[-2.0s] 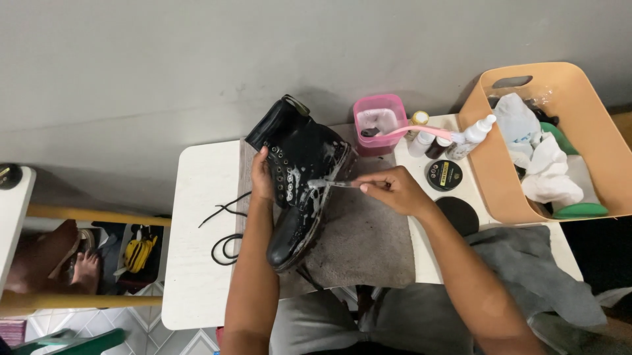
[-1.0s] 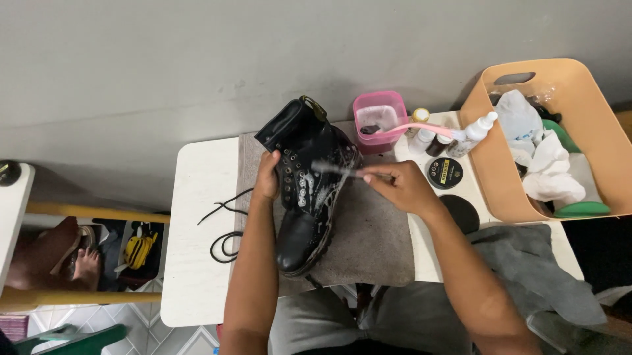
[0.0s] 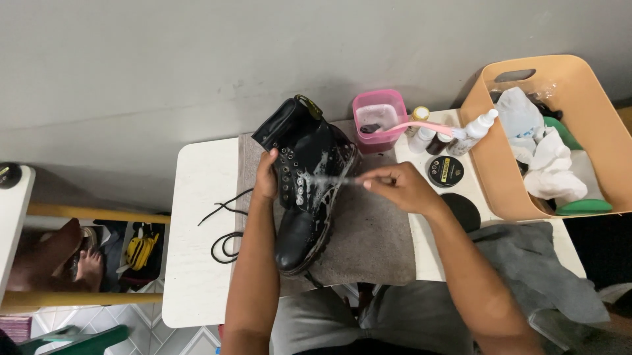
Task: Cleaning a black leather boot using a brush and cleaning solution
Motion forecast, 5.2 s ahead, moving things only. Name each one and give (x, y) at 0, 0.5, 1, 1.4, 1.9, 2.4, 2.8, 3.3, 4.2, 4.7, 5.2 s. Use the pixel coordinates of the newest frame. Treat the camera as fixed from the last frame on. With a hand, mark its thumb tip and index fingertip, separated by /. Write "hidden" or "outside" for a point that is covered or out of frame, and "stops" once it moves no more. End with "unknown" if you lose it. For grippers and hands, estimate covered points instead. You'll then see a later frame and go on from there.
black leather boot: (307, 181) (300, 179) (295, 176) (295, 175) (295, 176) (296, 176) (297, 176) (298, 177) (307, 180) stops
gray toothbrush: (344, 180) (342, 176) (340, 195) (349, 180) (365, 150) (351, 173) (359, 154) (357, 157) (379, 122) (389, 125) (335, 155)
left hand: (276, 145)/(295, 143) (259, 143)/(281, 138) (258, 145)/(276, 136) (255, 143)/(272, 134) (258, 145)/(274, 135) (258, 143)/(276, 136) (258, 142)/(278, 135) (259, 143)/(279, 137) (275, 142)/(295, 140) (276, 140)/(292, 141) (279, 144)/(297, 142)
right hand: (365, 184)/(359, 180) (359, 180)/(352, 178) (357, 192)/(352, 192) (365, 182)/(360, 182) (378, 162)/(376, 164) (366, 178)/(361, 183) (374, 168)/(368, 172) (373, 167)/(367, 173) (390, 133)/(391, 139) (404, 137)/(400, 135) (355, 158)/(344, 153)

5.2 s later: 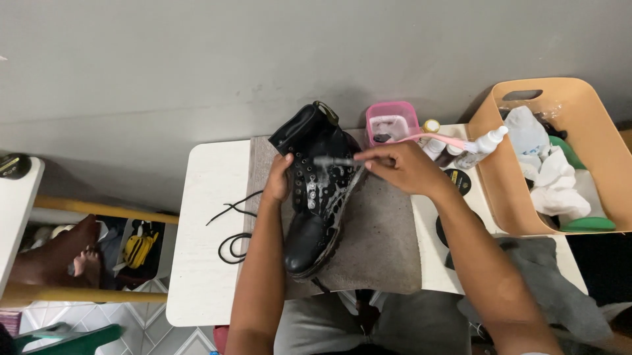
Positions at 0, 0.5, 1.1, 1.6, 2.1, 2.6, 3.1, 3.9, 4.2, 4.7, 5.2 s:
black leather boot: (318, 185) (319, 187) (320, 191) (321, 191) (319, 188) (315, 187) (312, 185) (310, 184) (309, 184) (312, 186) (331, 203)
gray toothbrush: (350, 162) (347, 180) (347, 180) (349, 201) (351, 189) (350, 182) (346, 197) (347, 193) (356, 194) (352, 181) (357, 191)
left hand: (294, 149)/(311, 147) (295, 151)/(311, 148) (297, 156)/(313, 155) (298, 157)/(310, 161) (295, 151)/(313, 150) (287, 151)/(305, 147) (280, 150)/(299, 150) (279, 149)/(301, 149) (277, 149)/(298, 149) (283, 149)/(303, 149) (320, 172)/(321, 160)
right hand: (369, 165)/(359, 161) (368, 176)/(357, 177) (362, 178)/(350, 175) (367, 197)/(354, 198) (372, 182)/(359, 183) (372, 181)/(361, 180) (369, 187)/(360, 192) (367, 181)/(364, 190) (372, 185)/(370, 192) (372, 177)/(368, 183) (379, 192)/(374, 189)

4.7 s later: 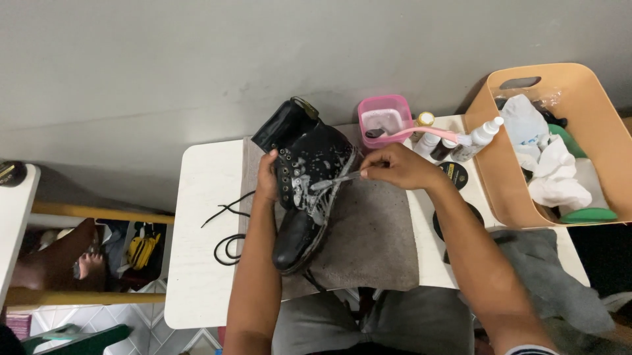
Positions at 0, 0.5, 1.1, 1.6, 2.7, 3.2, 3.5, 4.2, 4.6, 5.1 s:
black leather boot: (307, 182) (327, 199) (330, 203) (332, 203) (338, 207) (329, 200) (329, 199) (320, 182) stops
gray toothbrush: (345, 177) (350, 188) (362, 190) (360, 189) (370, 177) (369, 171) (367, 191) (353, 188) (351, 191) (351, 174)
left hand: (276, 147)/(297, 145) (315, 168)/(315, 156) (315, 168)/(316, 158) (318, 164)/(288, 144) (342, 161)/(337, 163) (310, 142)/(317, 150) (310, 145)/(315, 151) (301, 119)/(308, 129) (303, 125)/(308, 136) (306, 131)/(310, 141)
right hand: (365, 173)/(361, 178) (371, 188)/(366, 185) (380, 184)/(372, 181) (381, 184)/(379, 183) (386, 175)/(389, 173) (384, 168)/(384, 170) (379, 185)/(379, 189) (363, 183)/(362, 187) (362, 183)/(362, 190) (365, 168)/(369, 178)

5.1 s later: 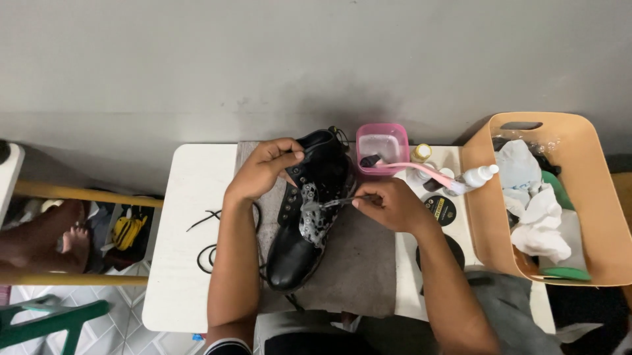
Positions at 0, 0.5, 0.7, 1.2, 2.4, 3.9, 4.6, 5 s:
gray toothbrush: (340, 202) (344, 197) (345, 203) (344, 194) (396, 153) (337, 190) stops
left hand: (300, 153)/(303, 162) (303, 152)/(309, 162) (302, 152)/(309, 163) (302, 150)/(304, 161) (304, 153)/(308, 164) (305, 159)/(321, 153) stops
right hand: (355, 198)/(358, 208) (365, 202)/(371, 210) (365, 209)/(367, 214) (361, 200)/(361, 206) (404, 170)/(406, 169) (350, 204)/(347, 191) stops

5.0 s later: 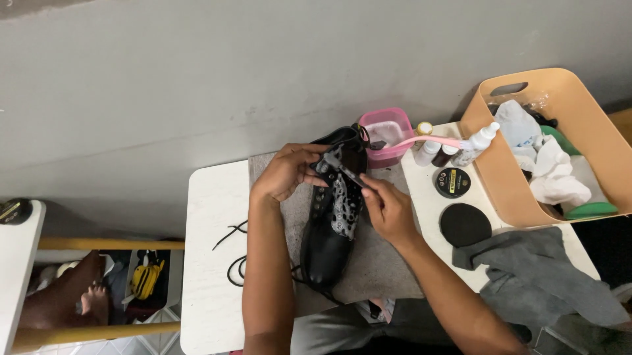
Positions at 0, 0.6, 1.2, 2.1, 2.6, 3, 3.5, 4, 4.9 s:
gray toothbrush: (353, 176) (357, 174) (359, 181) (358, 181) (362, 174) (367, 172) (364, 176) (360, 177) (359, 176)
left hand: (318, 156)/(330, 146) (316, 157)/(329, 146) (317, 155)/(330, 146) (317, 155)/(331, 146) (316, 156)/(328, 147) (318, 156)/(332, 147) (320, 152)/(336, 146) (333, 146)/(343, 148) (328, 144)/(339, 147)
right hand: (366, 187)/(360, 176) (370, 186)/(364, 174) (376, 194)/(370, 182) (373, 193)/(367, 183) (373, 187)/(369, 176) (381, 186)/(375, 176) (374, 191)/(371, 184) (368, 188)/(366, 177) (369, 187)/(365, 179)

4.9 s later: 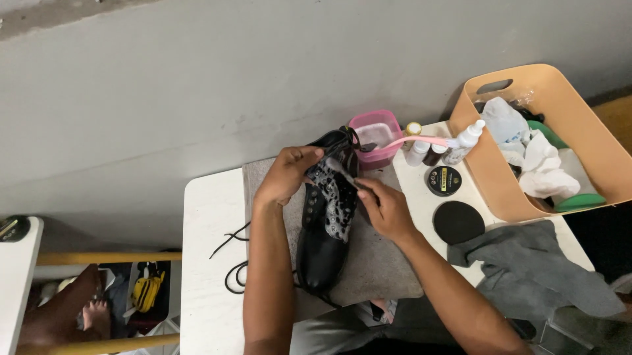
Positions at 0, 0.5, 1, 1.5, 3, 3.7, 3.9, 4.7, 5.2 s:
black leather boot: (327, 208) (327, 210) (326, 211) (323, 211) (320, 201) (321, 202) (321, 202) (306, 196) (308, 197)
gray toothbrush: (351, 179) (357, 179) (385, 138) (387, 151) (354, 211) (362, 193) (366, 192) (352, 192) (344, 198)
left hand: (319, 150)/(330, 152) (316, 149)/(328, 150) (315, 150)/(329, 146) (329, 154)/(339, 148) (291, 144)/(302, 138) (296, 144)/(307, 138) (301, 145)/(313, 139) (264, 141)/(275, 135) (269, 142)/(279, 136)
right hand: (361, 190)/(357, 182) (367, 192)/(362, 185) (388, 151)/(388, 145) (395, 162)/(396, 160) (366, 220)/(360, 212) (372, 203)/(368, 196) (379, 203)/(375, 196) (367, 200)/(361, 196) (358, 198)/(353, 199)

